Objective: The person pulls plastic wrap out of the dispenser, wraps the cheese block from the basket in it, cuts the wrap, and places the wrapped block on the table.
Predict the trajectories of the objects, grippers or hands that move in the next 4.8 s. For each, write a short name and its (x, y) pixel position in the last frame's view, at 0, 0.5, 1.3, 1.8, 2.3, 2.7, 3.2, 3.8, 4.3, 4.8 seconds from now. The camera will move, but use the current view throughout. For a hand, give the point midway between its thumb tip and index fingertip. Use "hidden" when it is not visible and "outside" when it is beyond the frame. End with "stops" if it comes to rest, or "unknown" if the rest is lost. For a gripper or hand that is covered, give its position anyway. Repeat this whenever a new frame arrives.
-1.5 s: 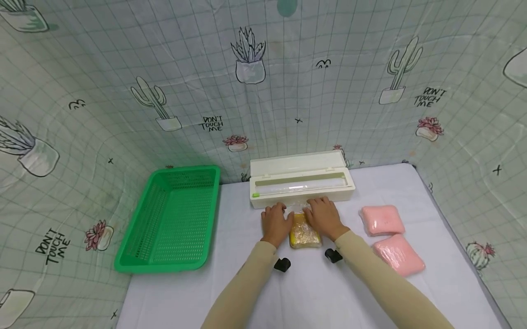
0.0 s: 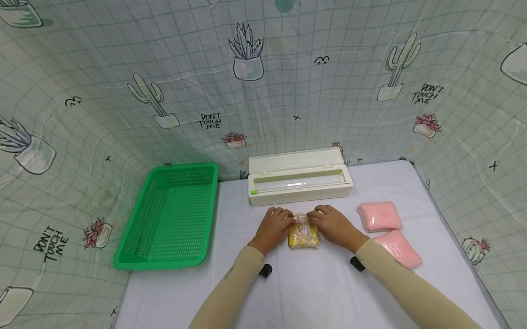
yellow cheese block in plastic wrap: (303, 232) (303, 232) (305, 231) (305, 230) (304, 227) (306, 228) (301, 233) (300, 230) (308, 225) (315, 219)
left hand: (297, 222) (299, 228) (303, 232) (308, 236) (302, 232) (297, 228) (291, 223) (295, 231) (301, 225) (308, 220)
right hand: (313, 221) (308, 226) (312, 221) (312, 221) (314, 220) (314, 220) (306, 220) (307, 228) (318, 222) (325, 217)

